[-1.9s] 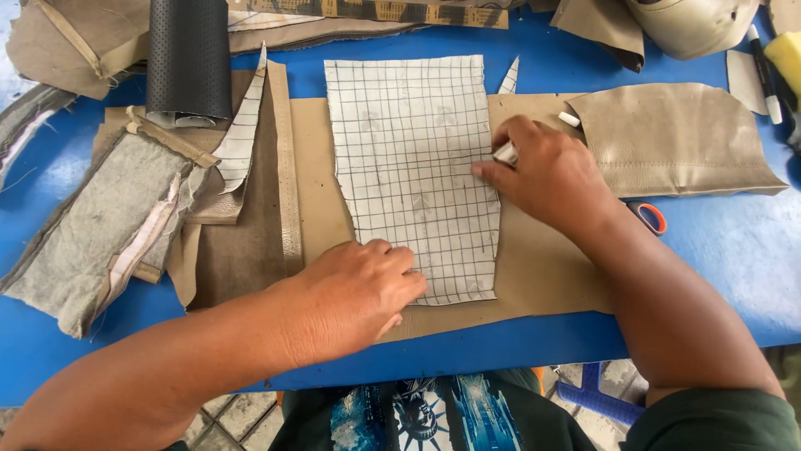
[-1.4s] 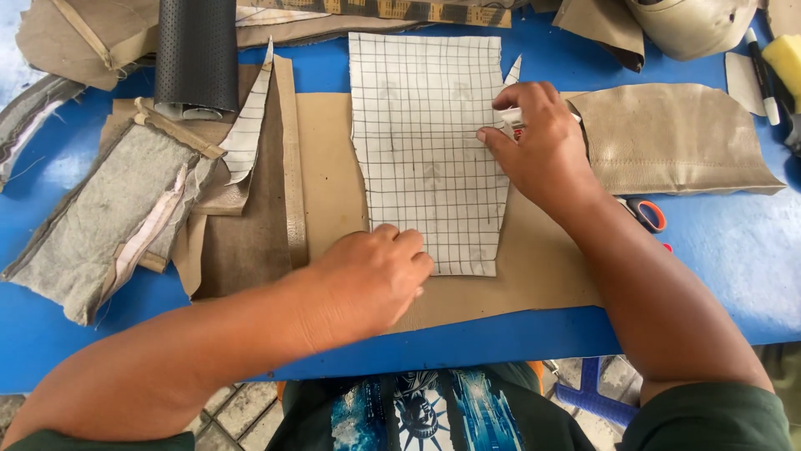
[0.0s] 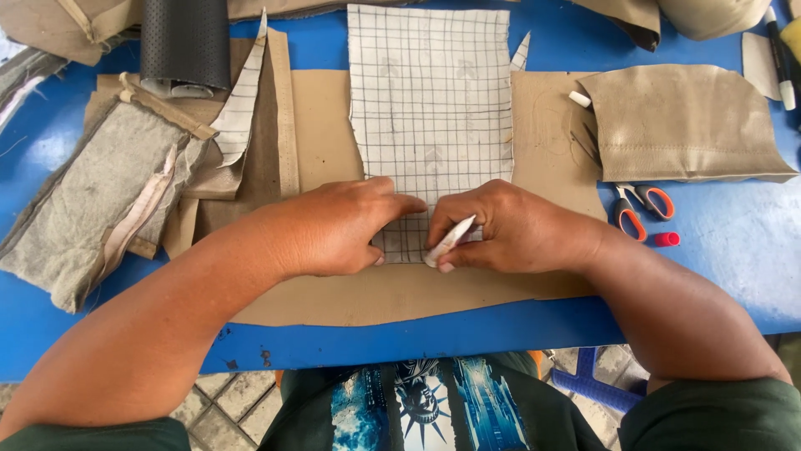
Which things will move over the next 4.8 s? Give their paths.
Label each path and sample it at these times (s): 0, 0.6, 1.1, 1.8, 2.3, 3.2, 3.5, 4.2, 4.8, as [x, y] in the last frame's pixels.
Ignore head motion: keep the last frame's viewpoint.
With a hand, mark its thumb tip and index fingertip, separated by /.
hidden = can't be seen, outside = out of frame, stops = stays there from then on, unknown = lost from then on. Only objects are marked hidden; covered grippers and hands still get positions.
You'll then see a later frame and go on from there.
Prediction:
black leather piece with white grid backing: [432, 135] [430, 132] [430, 124] [432, 124] [437, 119] [428, 112] stops
small white glue tube: [451, 239] [502, 212] [481, 201] [478, 158] [418, 199] [494, 182] [487, 173] [458, 160] [491, 151]
left hand: [378, 262]/[413, 211] [400, 292]/[402, 231] [396, 230]/[396, 205] [452, 325]/[442, 231] [463, 339]/[436, 230] [402, 209]/[400, 203] [417, 215]/[416, 203] [454, 299]/[439, 205] [452, 277]/[438, 202]
right hand: [439, 264]/[437, 253] [500, 238]/[486, 239] [478, 227]/[474, 209] [486, 180]/[464, 164] [411, 212]/[408, 190] [477, 199]/[478, 189] [477, 188]/[493, 179] [440, 181]/[436, 153] [483, 181]/[472, 172]

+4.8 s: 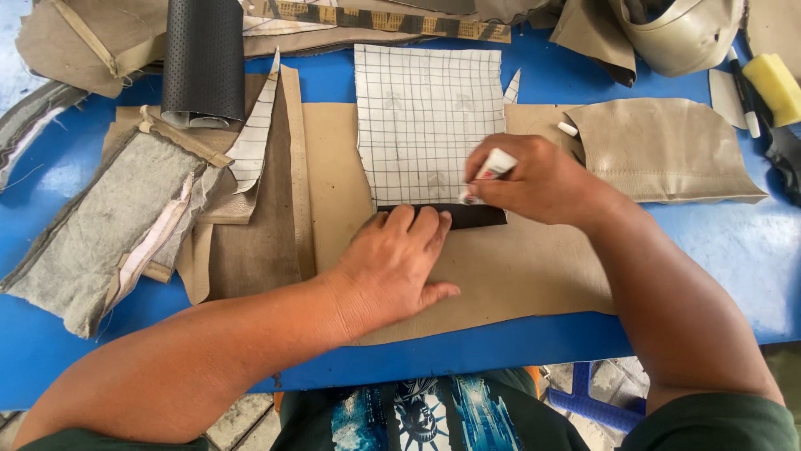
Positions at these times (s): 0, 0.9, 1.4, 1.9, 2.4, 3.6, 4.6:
black leather piece with white grid backing: [432, 135] [435, 120] [435, 124] [431, 104] [435, 121] [442, 170] [427, 164]
small white glue tube: [489, 172] [491, 177] [516, 126] [397, 135] [516, 149] [489, 235] [414, 171]
left hand: [457, 290]/[440, 220] [413, 192]/[408, 192] [464, 288]/[458, 208] [462, 287]/[457, 207] [454, 263]/[461, 196] [457, 298]/[441, 232] [460, 308]/[443, 231]
right hand: [483, 199]/[473, 191] [483, 183]/[483, 174] [500, 148]/[498, 124] [387, 163]/[381, 144] [508, 167]/[499, 156] [496, 236]/[496, 230] [405, 180]/[405, 166]

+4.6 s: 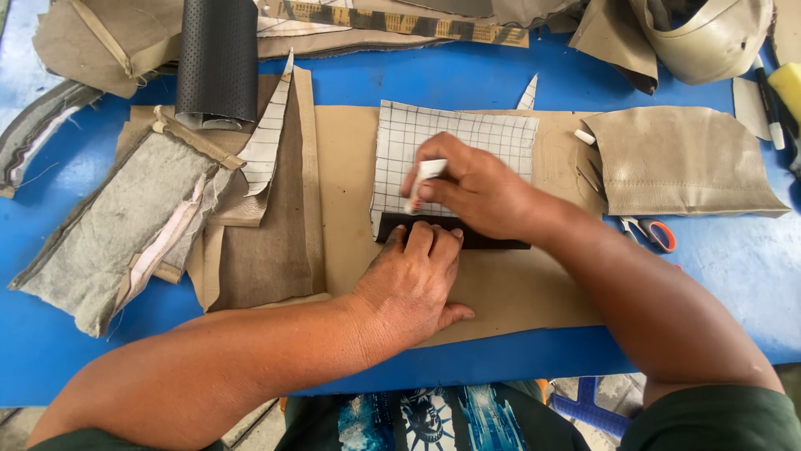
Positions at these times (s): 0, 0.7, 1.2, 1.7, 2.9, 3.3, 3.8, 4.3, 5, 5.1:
black leather piece with white grid backing: [438, 169] [460, 168] [456, 161] [445, 174] [421, 175] [448, 175] [447, 160] [462, 194] [451, 195] [450, 203]
small white glue tube: [425, 177] [517, 215] [505, 210] [528, 185] [443, 165] [554, 156] [509, 171] [533, 217] [479, 150] [436, 150]
left hand: [468, 317]/[453, 238] [432, 217]/[433, 215] [425, 208]/[427, 203] [465, 313]/[446, 216] [456, 305]/[441, 223] [438, 236]/[437, 210] [422, 191]/[422, 189] [442, 240]/[446, 217] [460, 309]/[447, 219] [460, 309]/[447, 219]
right hand: [415, 186]/[416, 171] [493, 230]/[495, 213] [499, 226]/[503, 204] [531, 203]/[519, 170] [441, 194]/[429, 175] [547, 179]/[534, 164] [504, 172]/[499, 165] [515, 246]/[512, 204] [451, 167]/[447, 162] [412, 167]/[409, 147]

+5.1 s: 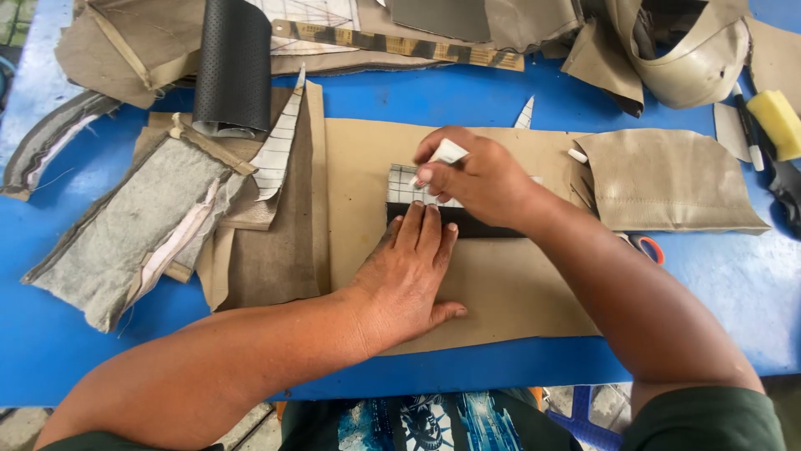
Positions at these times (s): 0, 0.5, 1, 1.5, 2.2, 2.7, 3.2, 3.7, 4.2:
black leather piece with white grid backing: [453, 209] [453, 206] [470, 202] [474, 189] [487, 196] [480, 189] [473, 232] [460, 175] [473, 159]
small white glue tube: [442, 158] [481, 172] [537, 205] [517, 178] [509, 198] [548, 186] [556, 177] [502, 232] [518, 238]
left hand: [462, 311]/[451, 224] [460, 308]/[450, 225] [445, 239]/[449, 219] [438, 176]/[439, 175] [494, 250]/[482, 181] [437, 184]/[436, 170] [421, 196]/[433, 167] [392, 126]/[400, 118] [457, 242]/[444, 221]
right hand: [419, 173]/[416, 155] [459, 183]/[455, 177] [505, 227]/[503, 203] [503, 186]/[504, 168] [520, 184]/[511, 195] [528, 187]/[527, 175] [528, 188]/[534, 174] [504, 226]/[506, 213] [486, 262]/[491, 231]

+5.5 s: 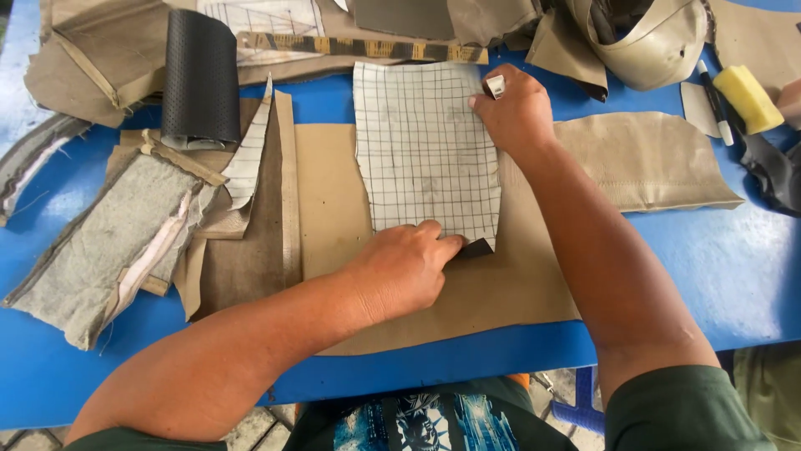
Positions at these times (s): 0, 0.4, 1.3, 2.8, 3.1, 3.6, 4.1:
black leather piece with white grid backing: [428, 158] [421, 128] [417, 163] [416, 156] [415, 149] stops
small white glue tube: [494, 86] [507, 50] [469, 226] [510, 220] [482, 224] [473, 218] [496, 185]
left hand: [429, 266]/[447, 253] [419, 251]/[450, 234] [401, 265]/[405, 248] [376, 257]/[395, 233] [391, 257]/[390, 243] [388, 238]/[386, 229] [437, 317]/[425, 240]
right hand: [473, 98]/[487, 86] [482, 47]/[495, 41] [444, 228]/[447, 222] [492, 231]/[478, 233] [472, 242]/[467, 236] [468, 223]/[465, 218] [476, 194]/[465, 182]

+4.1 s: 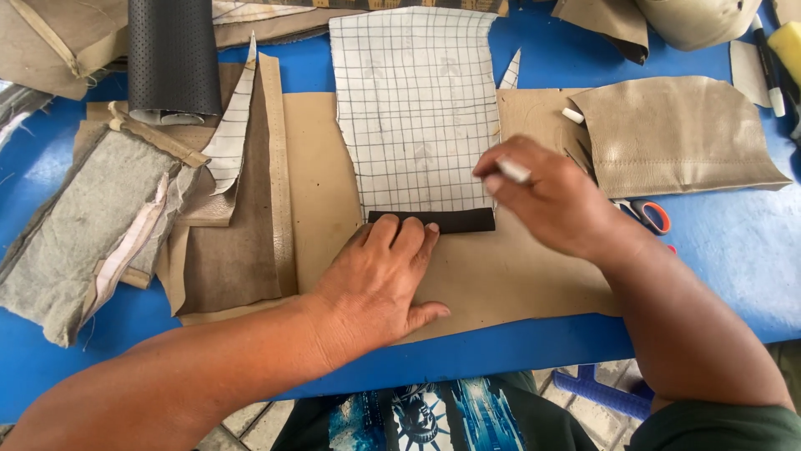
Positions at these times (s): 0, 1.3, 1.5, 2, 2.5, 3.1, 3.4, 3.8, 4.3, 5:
black leather piece with white grid backing: [418, 123] [419, 122] [419, 113] [417, 111] [420, 113] [418, 103] [418, 114] [415, 111] [417, 103] [423, 154]
small white glue tube: [512, 170] [501, 218] [492, 188] [484, 193] [507, 163] [386, 153] [451, 144] [492, 195] [484, 153] [480, 255]
left hand: [441, 316]/[429, 231] [404, 231]/[396, 221] [399, 196]/[399, 182] [441, 262]/[419, 210] [455, 321]/[451, 223] [447, 326]/[452, 224] [446, 324]/[450, 225] [449, 309]/[449, 220] [390, 177]/[392, 152] [394, 240]/[388, 245]
right hand: [488, 180]/[476, 166] [470, 218]/[467, 215] [475, 193]/[476, 176] [469, 186]/[466, 179] [484, 169]/[464, 151] [364, 181]/[366, 168] [435, 173]/[432, 171] [471, 222]/[462, 189] [474, 160]/[470, 146] [478, 239]/[475, 231]

